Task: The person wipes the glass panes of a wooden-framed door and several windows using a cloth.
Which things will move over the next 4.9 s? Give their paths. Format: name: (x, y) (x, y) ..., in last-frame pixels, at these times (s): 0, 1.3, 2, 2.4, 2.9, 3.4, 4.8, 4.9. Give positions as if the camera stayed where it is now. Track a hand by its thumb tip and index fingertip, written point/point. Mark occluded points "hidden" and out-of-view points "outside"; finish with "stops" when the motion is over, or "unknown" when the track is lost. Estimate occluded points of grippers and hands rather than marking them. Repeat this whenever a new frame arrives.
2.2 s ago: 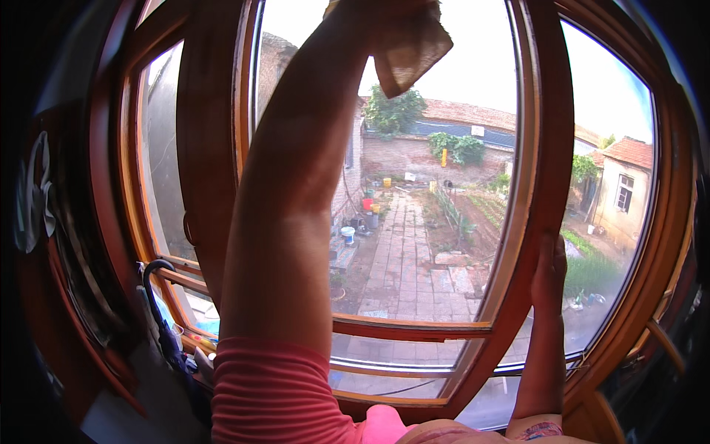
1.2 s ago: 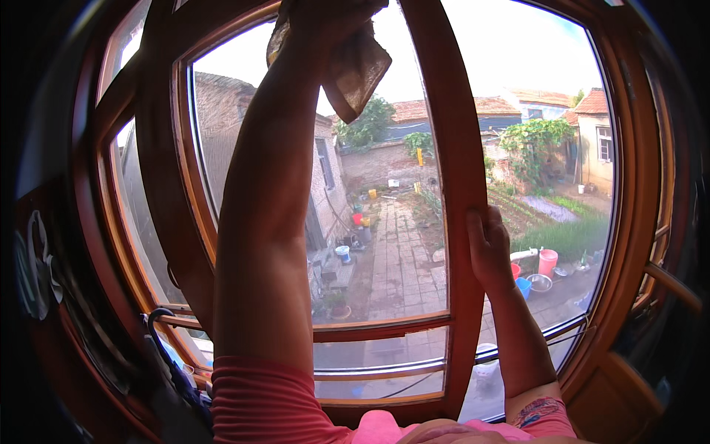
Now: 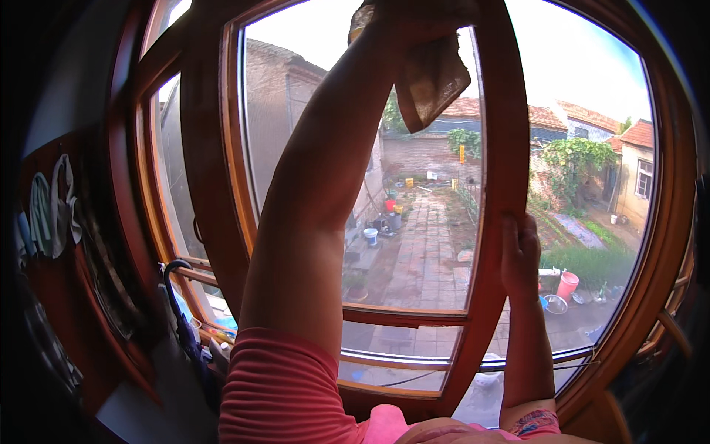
beige cleaning cloth: (424, 64) (354, 51) (415, 142) (431, 81) (428, 103) (404, 123) (355, 207) (343, 197)
wooden-framed glass door: (361, 216) (340, 216) (352, 216) (358, 216) (360, 217) (352, 221) stops
left hand: (458, 5)/outside outside (457, 124)/(460, 113) (480, 27)/outside (478, 51)/(470, 30) (432, 68)/(424, 38) (368, 198)/(381, 167) (353, 181)/(373, 153)
right hand: (508, 218)/(508, 214) (503, 216)/(502, 212) (508, 215)/(509, 214) (507, 213)/(507, 214) (512, 214)/(512, 212) (519, 213)/(518, 210) (524, 210)/(523, 204) (524, 209)/(523, 204)

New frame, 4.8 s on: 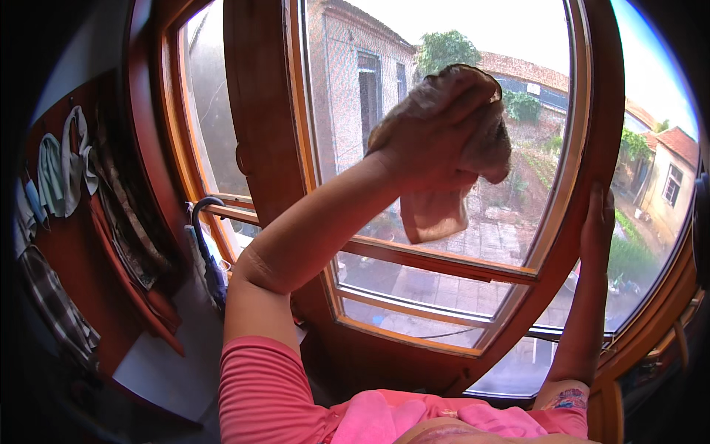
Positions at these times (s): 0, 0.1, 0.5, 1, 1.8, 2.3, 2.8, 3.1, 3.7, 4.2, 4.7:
beige cleaning cloth: (449, 144) (436, 132) (421, 130) (378, 41) (351, 80) (353, 100) (348, 99) (343, 70) (344, 71) (334, 80) (327, 81)
left hand: (462, 138)/(484, 107) (447, 117)/(477, 91) (451, 126)/(465, 91) outside (367, 54)/(348, 12) (373, 84)/(357, 28) (355, 77)/(344, 29) (352, 46)/(353, 6) (357, 50)/(362, 18) (347, 50)/(341, 20) (344, 55)/(328, 12)

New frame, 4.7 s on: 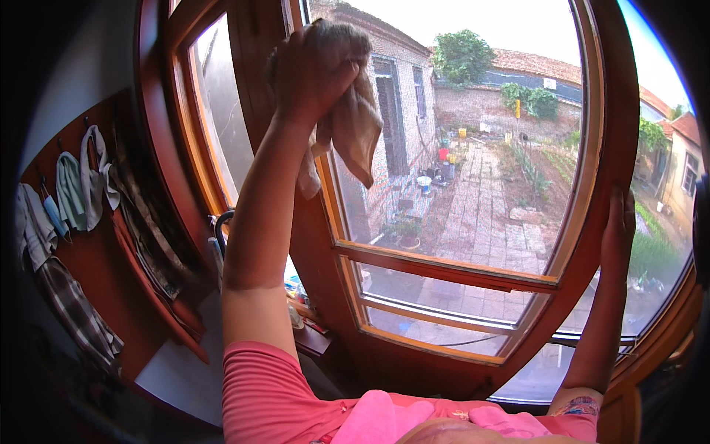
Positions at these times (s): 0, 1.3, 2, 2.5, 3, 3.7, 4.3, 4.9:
beige cleaning cloth: (338, 94) (350, 79) (444, 84) (416, 73) (460, 66) (516, 122) (404, 153) (434, 177)
wooden-framed glass door: (438, 169) (437, 167) (438, 169) (447, 169) (459, 166) (475, 172) (469, 186) (464, 187)
left hand: (353, 67)/(332, 25) (377, 60)/(366, 24) (469, 68)/(454, 1) (447, 46)/(458, 14) (487, 24)/outside (536, 116)/(549, 63) (435, 130)/(380, 81) (436, 128)/(387, 70)
right hand: (619, 187)/(613, 178) (619, 187)/(612, 176) (619, 188)/(613, 178) (613, 184)/(606, 177) (607, 183)/(601, 180) (605, 181)/(601, 181) (606, 179)/(600, 181) (616, 179)/(613, 181)

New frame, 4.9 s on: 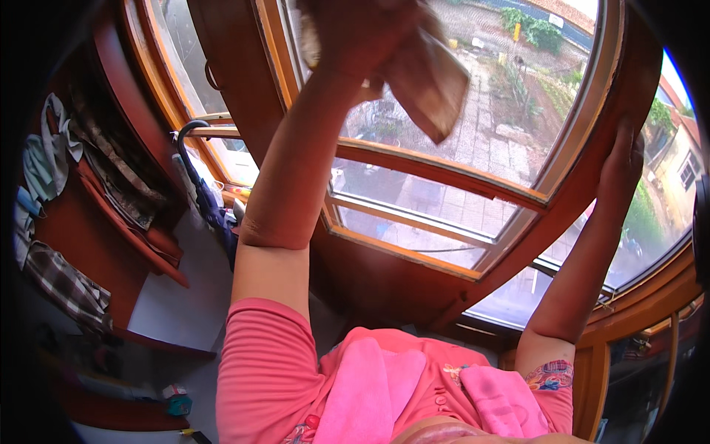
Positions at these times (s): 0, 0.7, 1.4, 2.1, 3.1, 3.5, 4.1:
beige cleaning cloth: (405, 58) (333, 128) (341, 134) (385, 150) (354, 34) (455, 64) (346, 98)
wooden-framed glass door: (444, 80) (439, 93) (444, 84) (430, 81) (440, 62) (433, 61) (431, 66)
left hand: (409, 8)/outside (369, 117)/(298, 87) (378, 131)/(315, 95) (442, 171)/(403, 113) (381, 5)/outside (487, 76)/(504, 16) (377, 78)/(298, 57)

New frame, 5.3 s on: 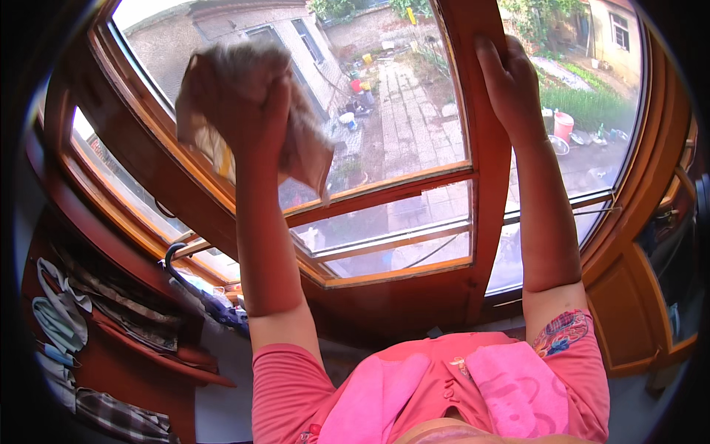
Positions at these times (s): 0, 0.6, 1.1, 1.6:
beige cleaning cloth: (255, 111) (326, 137) (419, 176) (435, 194)
left hand: (288, 80)/(216, 52) (351, 142)/(335, 86) (439, 201)/(472, 160) (454, 218)/(476, 171)

